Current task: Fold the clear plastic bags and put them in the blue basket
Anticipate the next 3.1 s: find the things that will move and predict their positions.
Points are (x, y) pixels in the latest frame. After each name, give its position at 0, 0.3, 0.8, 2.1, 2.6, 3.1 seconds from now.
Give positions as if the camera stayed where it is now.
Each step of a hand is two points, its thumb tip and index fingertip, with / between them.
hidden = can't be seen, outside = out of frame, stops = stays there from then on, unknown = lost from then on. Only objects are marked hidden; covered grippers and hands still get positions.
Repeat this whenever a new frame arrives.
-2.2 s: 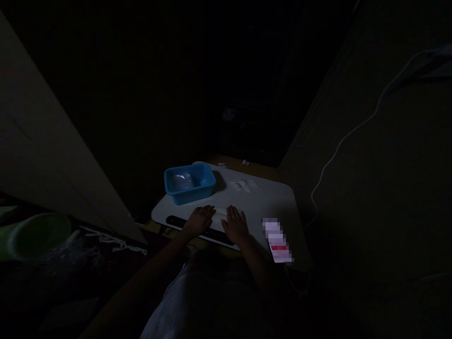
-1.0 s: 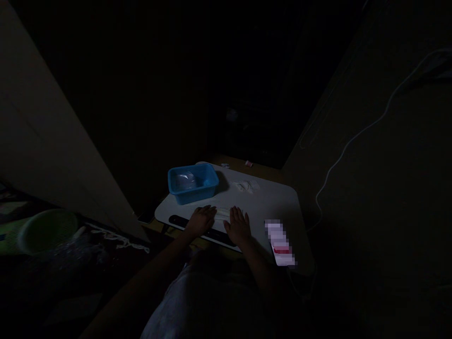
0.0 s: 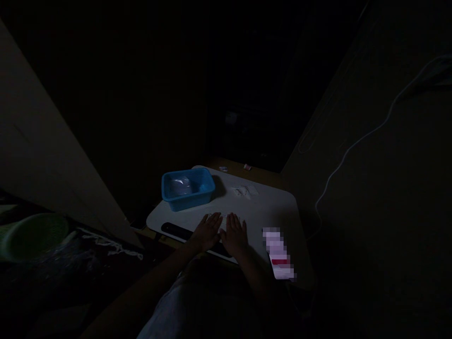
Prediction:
clear plastic bag: (223, 222) (224, 222) (223, 221) (227, 222) (231, 223) (234, 222)
left hand: (220, 234)/(222, 218) (221, 233)/(223, 218) (221, 229)/(224, 218) (227, 228)/(228, 217) (228, 228)/(228, 216) (221, 225)/(225, 219)
right hand: (221, 229)/(227, 215) (224, 228)/(227, 216) (223, 230)/(224, 216) (224, 232)/(226, 217) (235, 220)/(234, 222) (244, 222)/(243, 225)

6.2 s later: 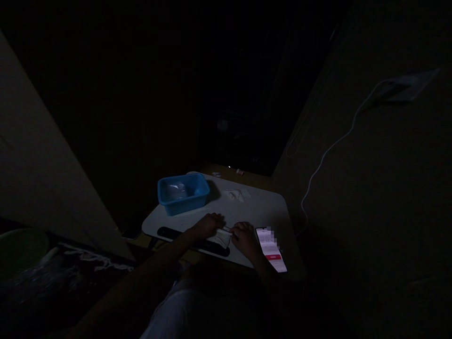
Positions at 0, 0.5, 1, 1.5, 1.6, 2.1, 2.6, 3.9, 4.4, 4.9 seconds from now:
clear plastic bag: (224, 236) (223, 233) (228, 226) (226, 229) (225, 229) (225, 233) (227, 229) (227, 221) (227, 227) (226, 217)
right hand: (233, 236)/(230, 233) (230, 237)/(228, 231) (234, 230)/(230, 228) (230, 232)/(227, 223) (226, 234)/(226, 222) (220, 239)/(224, 225) (229, 232)/(227, 223) unknown

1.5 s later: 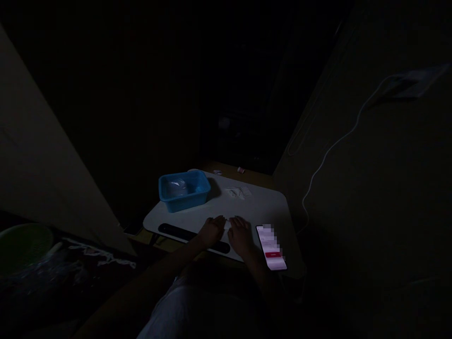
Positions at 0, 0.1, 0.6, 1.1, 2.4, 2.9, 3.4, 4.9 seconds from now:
clear plastic bag: (227, 227) (226, 226) (226, 230) (228, 226) (227, 219) (227, 224) (227, 215) (227, 222)
left hand: (223, 230)/(227, 222) (224, 233)/(227, 222) (224, 241)/(229, 225) (222, 225)/(230, 220) (220, 215)/(221, 212) (222, 229)/(224, 227) (227, 209)/(227, 203) (220, 223)/(226, 213)
right hand: (230, 230)/(228, 221) (227, 231)/(227, 220) (221, 237)/(225, 223) (230, 229)/(228, 221) unknown

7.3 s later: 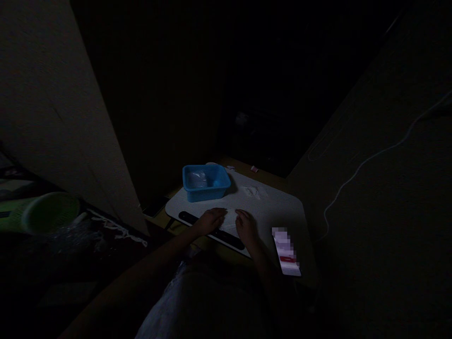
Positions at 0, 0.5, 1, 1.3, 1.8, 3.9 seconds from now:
left hand: (223, 218)/(228, 214) (232, 230)/(234, 217) (232, 237)/(231, 222) (232, 238)/(231, 222) (228, 229)/(229, 220) (191, 179)/(190, 179)
right hand: (237, 218)/(232, 211) (237, 229)/(231, 217) (228, 224)/(226, 213) (228, 224)/(226, 214) (232, 217)/(232, 216) unknown

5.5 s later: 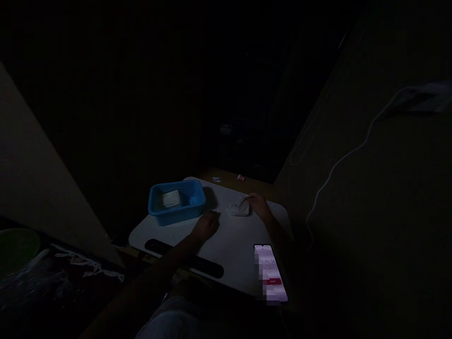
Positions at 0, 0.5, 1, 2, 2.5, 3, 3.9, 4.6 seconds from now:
clear plastic bag: (239, 207) (236, 203) (231, 239) (211, 245) (207, 242) (206, 234) (199, 230) (215, 223)
right hand: (247, 197)/(245, 198) (256, 189)/(253, 192) (254, 232)/(248, 229) unknown

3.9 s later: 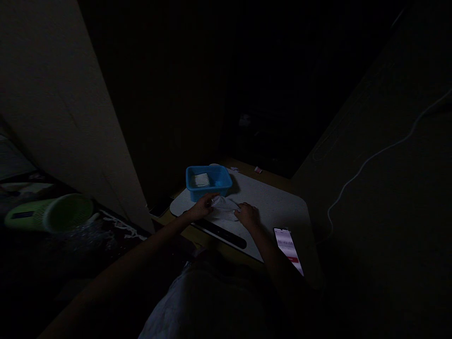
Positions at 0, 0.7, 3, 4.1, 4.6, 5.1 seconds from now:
clear plastic bag: (225, 208) (239, 203) (230, 221) (227, 215) (224, 217) (222, 218)
left hand: (210, 209)/(219, 196) (223, 191)/(230, 185) unknown
right hand: (236, 211)/(237, 209) (253, 208)/(255, 215) (244, 228)/(248, 217) (241, 226)/(246, 214) (236, 227)/(241, 214) (228, 228)/(233, 216)

